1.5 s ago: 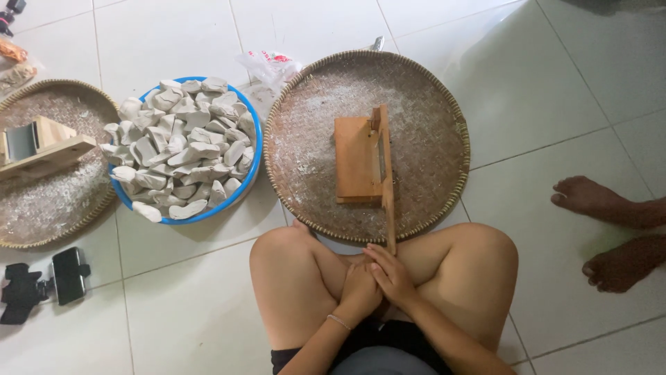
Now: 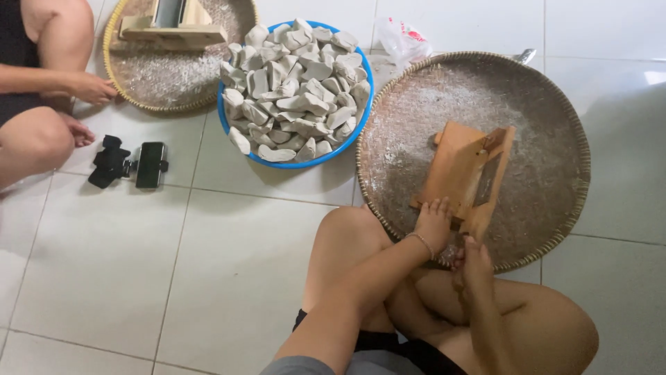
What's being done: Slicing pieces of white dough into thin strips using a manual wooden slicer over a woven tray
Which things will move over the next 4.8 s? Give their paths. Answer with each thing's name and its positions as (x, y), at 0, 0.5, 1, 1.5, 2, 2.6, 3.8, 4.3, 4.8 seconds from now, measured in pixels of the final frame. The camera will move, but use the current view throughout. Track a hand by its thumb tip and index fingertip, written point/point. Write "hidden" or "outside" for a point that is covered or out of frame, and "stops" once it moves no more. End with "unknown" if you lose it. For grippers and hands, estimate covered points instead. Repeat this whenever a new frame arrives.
orange wooden lever slicer: (470, 179) (471, 180) (469, 176) (470, 170) (478, 166) (483, 164) (470, 156) (477, 158) (499, 157)
white dough piece: hidden hidden hidden hidden (329, 108) (441, 161) (474, 187) (473, 188) (464, 184)
left hand: (450, 231)/(450, 210) (413, 179)/(415, 173) (304, 139)/(303, 119) (338, 122)/(338, 113) (336, 131)/(335, 117) (428, 168)/(441, 154) (467, 191)/(469, 182) (465, 192)/(467, 183) (455, 187)/(460, 179)
right hand: (469, 236)/(463, 240) (483, 233)/(472, 236) (482, 233)/(472, 235) (479, 234)/(471, 234) (476, 233)/(467, 233) (473, 235)/(465, 236) (497, 234)/(481, 235) (490, 235)/(475, 241) (479, 233)/(471, 242)

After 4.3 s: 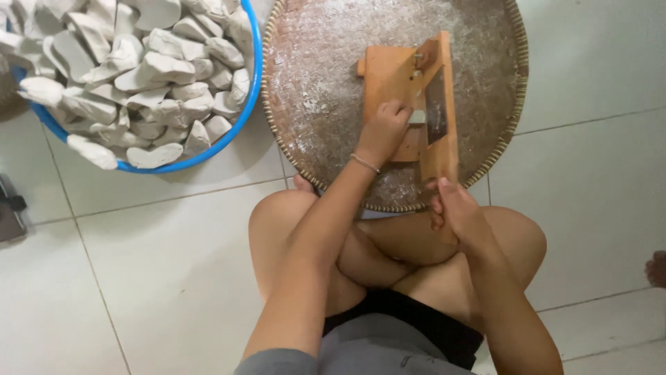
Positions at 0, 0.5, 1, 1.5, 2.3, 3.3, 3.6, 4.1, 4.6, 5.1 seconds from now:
orange wooden lever slicer: (418, 104) (417, 104) (422, 101) (419, 100) (404, 95) (426, 100) (422, 100) (412, 103) (418, 98) (426, 95)
left hand: (407, 123)/(408, 112) (396, 123)/(400, 112) (403, 120)/(407, 108) (402, 119)/(406, 107) (400, 111)/(409, 99) (404, 124)/(411, 110) (405, 124)/(412, 110) (403, 122)/(413, 110) (406, 121)/(411, 106) (408, 120)/(414, 108)
right hand: (444, 179)/(430, 187) (433, 180)/(426, 190) (431, 180)/(425, 189) (427, 182)/(423, 193) (395, 184)/(392, 187) (432, 187)/(430, 190) (425, 190)/(426, 192) (414, 194)/(414, 193) (416, 189)/(419, 193) (432, 181)/(434, 187)

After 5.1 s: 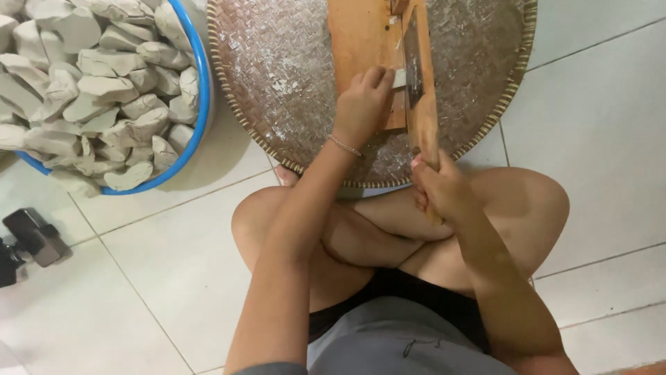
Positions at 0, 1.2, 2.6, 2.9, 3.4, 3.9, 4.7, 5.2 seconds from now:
orange wooden lever slicer: (391, 60) (386, 69) (372, 77) stops
white dough piece: (398, 78) (393, 86) (382, 92) (380, 89) (388, 91) stops
left hand: (386, 89)/(390, 74) (384, 100)/(379, 88) (379, 104)/(373, 91) (379, 103)/(373, 89) (385, 99)/(378, 94) (382, 98)/(377, 93) (376, 99)/(375, 95) (378, 96)/(376, 90)
right hand: (416, 160)/(419, 167) (403, 178)/(403, 175) (397, 181)/(397, 178) (396, 175)/(397, 175) (415, 164)/(423, 171) (409, 181)/(409, 176) (404, 174)/(408, 172) (414, 163)/(417, 163)

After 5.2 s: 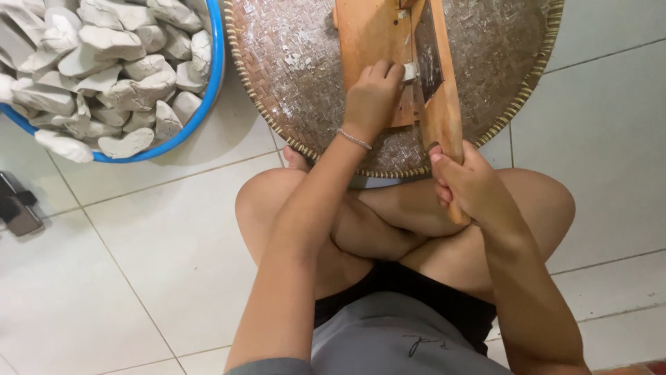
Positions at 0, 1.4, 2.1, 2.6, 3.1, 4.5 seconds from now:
right hand: (435, 155)/(438, 156) (443, 146)/(443, 145) (422, 159)/(423, 154) (415, 144)/(416, 149) (427, 154)/(427, 152) (415, 154)/(412, 150)

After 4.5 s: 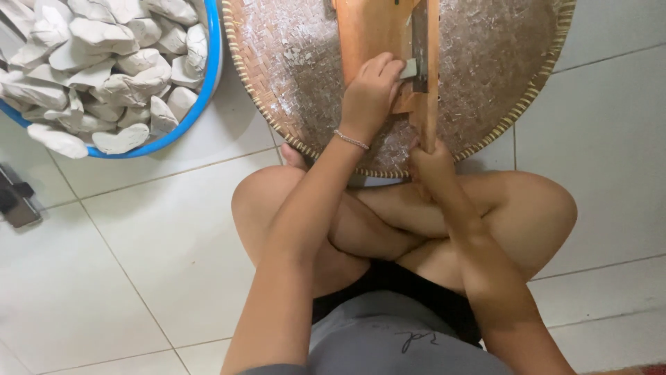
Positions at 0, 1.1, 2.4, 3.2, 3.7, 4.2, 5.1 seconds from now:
orange wooden lever slicer: (396, 49) (404, 53) (402, 43) (400, 51) (411, 49) (405, 46) (416, 42)
right hand: (418, 153)/(415, 149) (432, 156)/(432, 157) (418, 154)/(416, 153) (415, 159)/(415, 157) (441, 149)/(437, 162) (427, 154)/(428, 156) (438, 146)/(445, 160)

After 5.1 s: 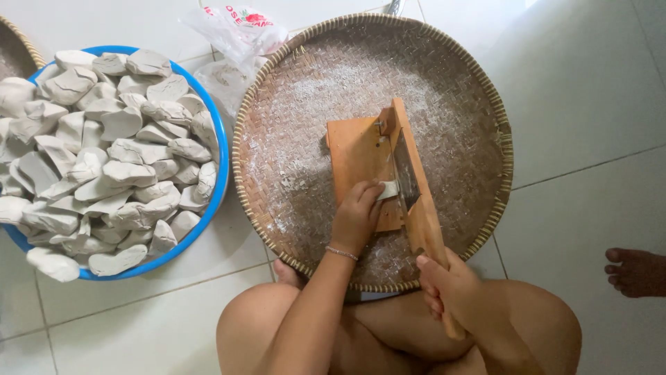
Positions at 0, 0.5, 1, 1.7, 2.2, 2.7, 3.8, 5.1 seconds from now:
right hand: (419, 258)/(428, 271) (412, 263)/(418, 275) (403, 263)/(400, 265) (414, 272)/(417, 271) (421, 275)/(423, 276) (412, 269)/(408, 261) (427, 267)/(439, 232) (433, 263)/(445, 233)

